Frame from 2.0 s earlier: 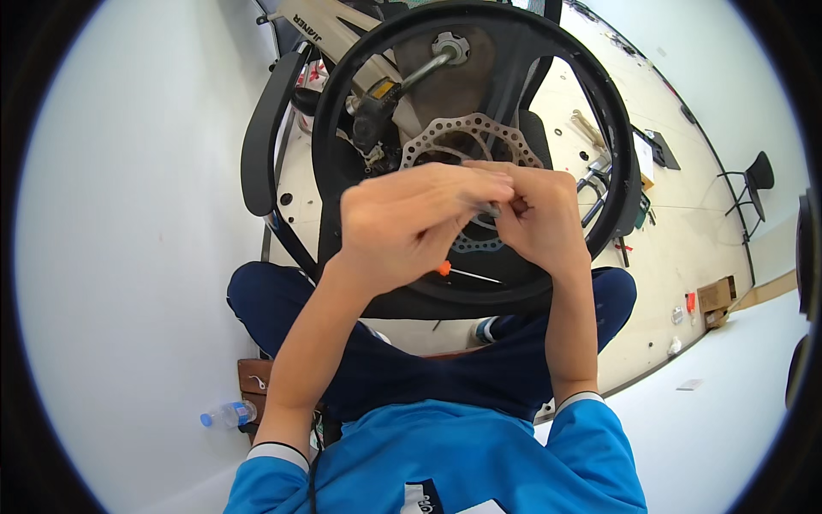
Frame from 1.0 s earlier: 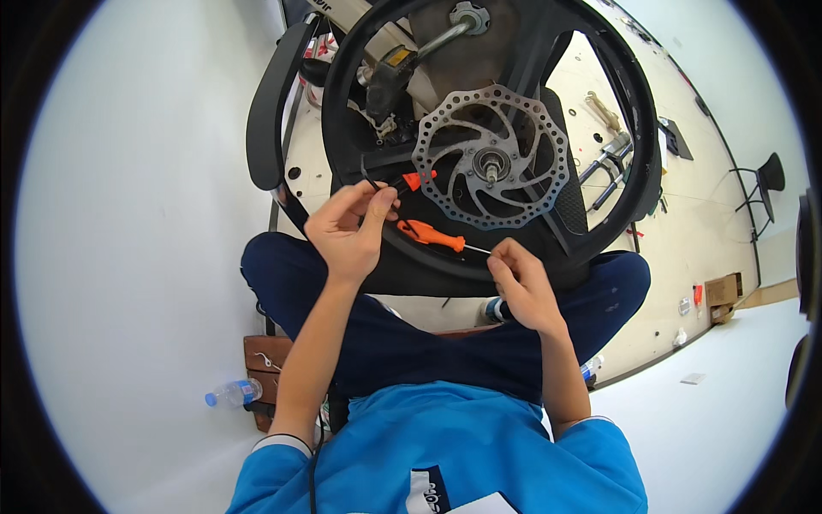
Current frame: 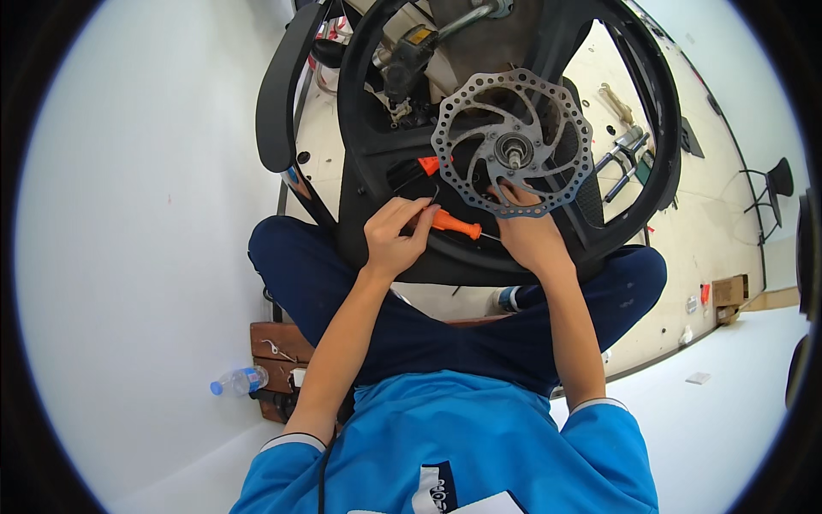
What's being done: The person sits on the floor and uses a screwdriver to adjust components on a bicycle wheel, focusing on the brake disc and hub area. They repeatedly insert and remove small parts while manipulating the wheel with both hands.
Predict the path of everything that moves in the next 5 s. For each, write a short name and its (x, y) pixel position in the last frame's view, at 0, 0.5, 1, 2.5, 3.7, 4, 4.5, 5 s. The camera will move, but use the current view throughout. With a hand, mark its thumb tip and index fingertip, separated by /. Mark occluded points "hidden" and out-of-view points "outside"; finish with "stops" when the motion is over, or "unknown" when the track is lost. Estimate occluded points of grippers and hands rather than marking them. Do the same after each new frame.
black L-shaped hex key: (430, 202) (504, 194) (595, 188) (612, 181) (620, 262) (606, 255) (600, 254) (529, 262)
left hand: (433, 206)/(429, 198) (500, 296)/(506, 286) (429, 150)/(431, 148) (446, 122)/(446, 93) (479, 254)/(464, 249) (488, 261)/(467, 256) (471, 234)/(471, 229) (486, 258)/(487, 249)
right hand: (502, 208)/(493, 192) (479, 314)/(475, 307) (565, 184)/(566, 187) (572, 155)/(562, 147) (598, 239)/(602, 230) (582, 240)/(587, 232) (575, 244)/(579, 236) (506, 265)/(498, 267)

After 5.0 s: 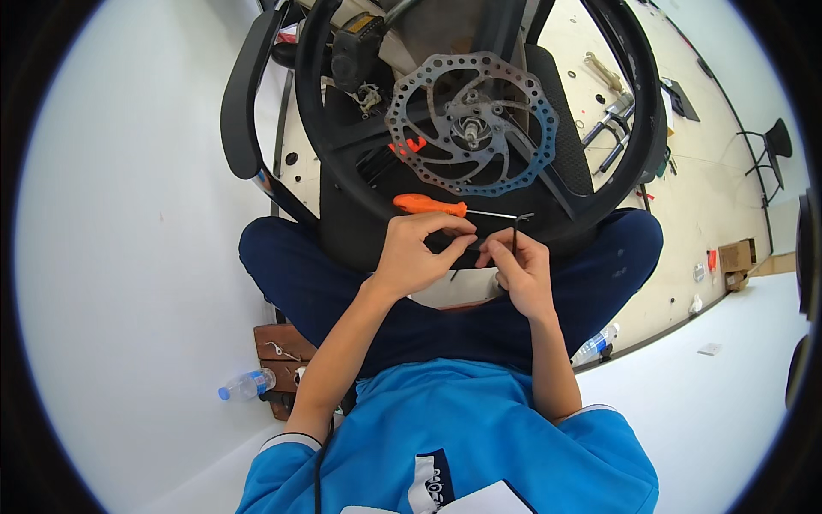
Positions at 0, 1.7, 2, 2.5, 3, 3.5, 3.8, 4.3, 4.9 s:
black L-shaped hex key: (515, 240) (515, 230) (510, 228) (514, 227) (527, 226) (524, 224) (507, 230) (529, 221) (537, 217)
thin piece of wire: hidden hidden hidden (476, 247) (474, 241) (473, 238) (464, 243) (467, 230) (474, 225)
left hand: (469, 239)/(469, 230) (474, 251)/(481, 215) (469, 250)/(473, 215) (461, 253)/(466, 225) (451, 242)/(450, 230) (452, 234)/(442, 225) (452, 238)/(432, 225) (445, 227)/(426, 220) (451, 216)/(414, 216)
right hand: (491, 245)/(483, 248) (487, 246)/(487, 243) (488, 246)/(486, 241) (490, 245)/(484, 244) (488, 245)/(488, 243) (485, 251)/(487, 247) (471, 259)/(473, 255) (486, 248)/(490, 241) (493, 239)/(494, 232)

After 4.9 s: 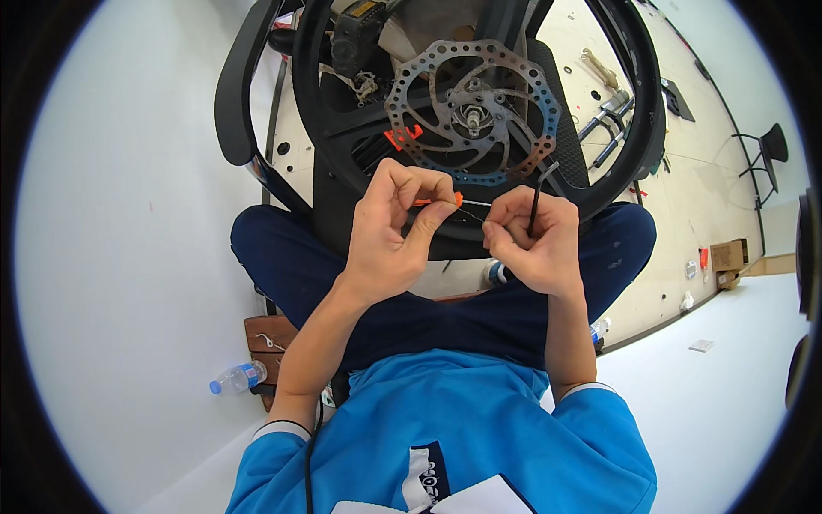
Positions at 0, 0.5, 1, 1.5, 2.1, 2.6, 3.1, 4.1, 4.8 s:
black L-shaped hex key: (534, 208) (566, 207) (557, 216) (542, 222) (534, 222) (532, 225) (533, 222) hidden (539, 224)
thin piece of wire: (471, 215) (473, 208) (473, 208) (470, 208) (428, 124) (439, 115) (441, 102) (447, 89) (329, 116)
left hand: (449, 205)/(412, 205) (444, 197)/(401, 192) (446, 197)/(399, 192) (445, 200)/(399, 195) (407, 124)/(368, 133) (413, 119)/(385, 134) (415, 107)/(386, 121) (429, 89)/(409, 98) (310, 125)/(280, 150)
right hand: (490, 230)/(491, 222) (524, 215)/(514, 202) (501, 238)/(518, 236) (487, 244)/(496, 177) (491, 237)/(488, 210) (493, 240)/(488, 220) (494, 238)/(490, 221) unknown

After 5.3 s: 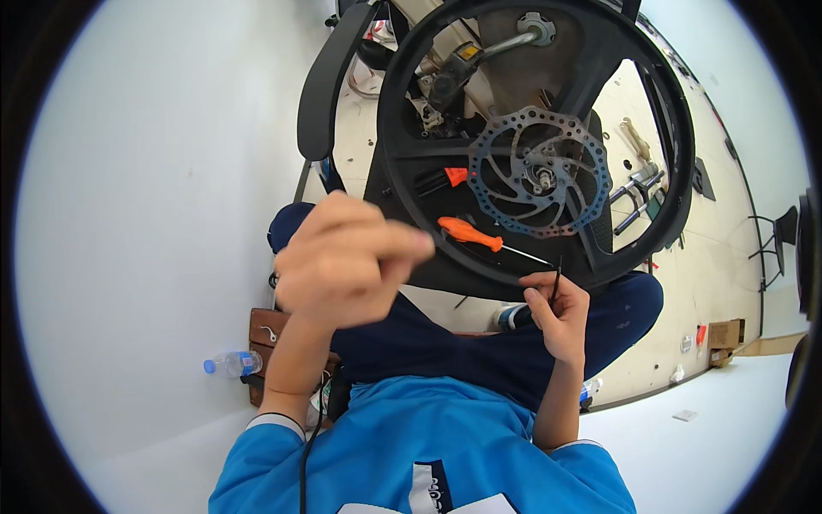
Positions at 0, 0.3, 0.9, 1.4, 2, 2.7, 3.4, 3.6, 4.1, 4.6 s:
black L-shaped hex key: (556, 285) (553, 285) (580, 263) (575, 262) (554, 268) hidden hidden hidden (540, 255) (534, 270)
left hand: (409, 239)/(374, 275) (268, 148)/(241, 141) (445, 218)/(447, 214) (428, 208)/(427, 200) (435, 214)/(434, 207) (482, 160)/(466, 185) (503, 200)/(495, 200) (495, 182)/(491, 184) (497, 194)/(499, 196) (499, 192)/(497, 193)
right hand: (525, 292)/(522, 283) (521, 292)/(518, 282) (561, 267)/(558, 255) (553, 264)/(550, 261) (534, 268)/(529, 265) (569, 218)/(558, 226) (558, 214)/(543, 227) (548, 218)/(529, 223) (557, 220)/(535, 226) (550, 234)/(536, 237)

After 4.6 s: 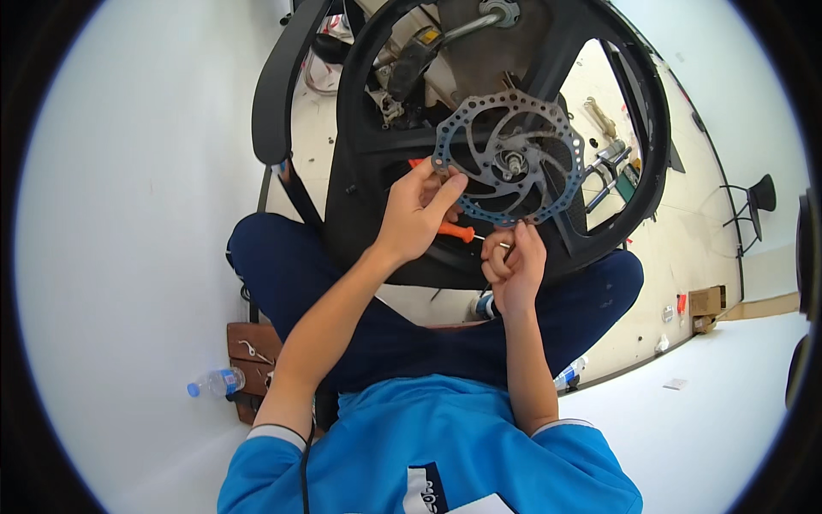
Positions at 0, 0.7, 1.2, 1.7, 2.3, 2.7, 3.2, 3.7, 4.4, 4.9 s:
perforated metal brake disc: (509, 158) (508, 153) (508, 152) (504, 152) (503, 142) (501, 152) (505, 145) (505, 141) (502, 148) (502, 140)
black L-shaped hex key: (509, 252) (549, 233) (578, 219) (505, 256) (512, 234) (549, 225) (519, 233) (551, 222) (527, 230) (560, 213)
left hand: (467, 174)/(464, 175) (462, 174)/(456, 187) (439, 151)/(444, 173) (445, 154)/(435, 167) (474, 178)/(463, 171) (445, 160)/(437, 173) (456, 166)/(450, 172) (450, 154)/(452, 160) (447, 162)/(450, 163) (440, 141)/(443, 142)
right hand: (523, 215)/(507, 218) (515, 228)/(497, 236) (560, 205)/(554, 218) (472, 253)/(474, 255) (482, 238)/(482, 230) (531, 219)/(527, 219) (489, 229)/(489, 228) (524, 214)/(522, 214) (495, 221)/(502, 232) (534, 218)/(533, 216)

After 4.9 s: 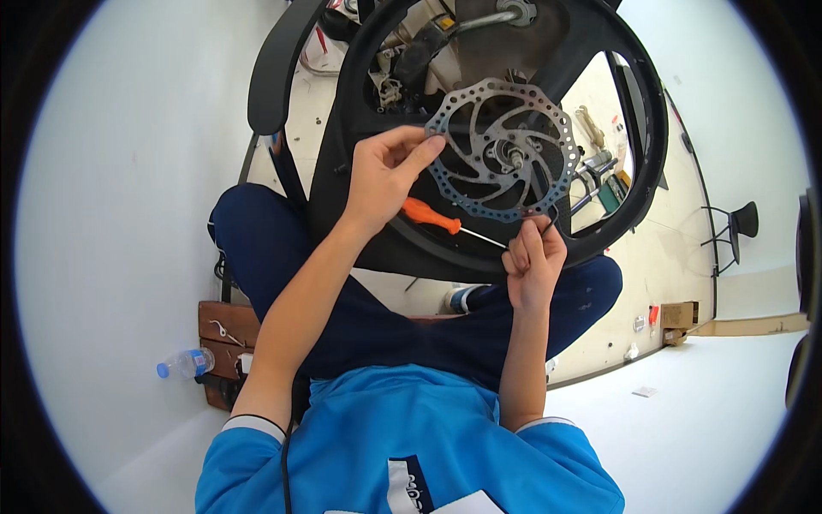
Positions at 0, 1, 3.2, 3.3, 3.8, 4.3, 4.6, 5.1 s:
black L-shaped hex key: (548, 226) hidden hidden hidden hidden (554, 235) (588, 194) (568, 174)
small silver bolt: hidden hidden hidden hidden (471, 253) (523, 217) (546, 179) (536, 148)
left hand: (438, 144)/(441, 146) (449, 168)/(445, 166) (468, 179)/(460, 203) (467, 178)/(458, 202) (456, 143)/(441, 174) (454, 136)/(447, 165) (452, 141)/(447, 170) (459, 142)/(456, 170)
right hand: (523, 229)/(522, 227) (549, 210)/(531, 217) (472, 218)/(479, 212) (474, 221)/(480, 215) (470, 258)/(476, 251) (521, 227)/(530, 218) (546, 188)/(555, 178) (542, 161)/(548, 146)

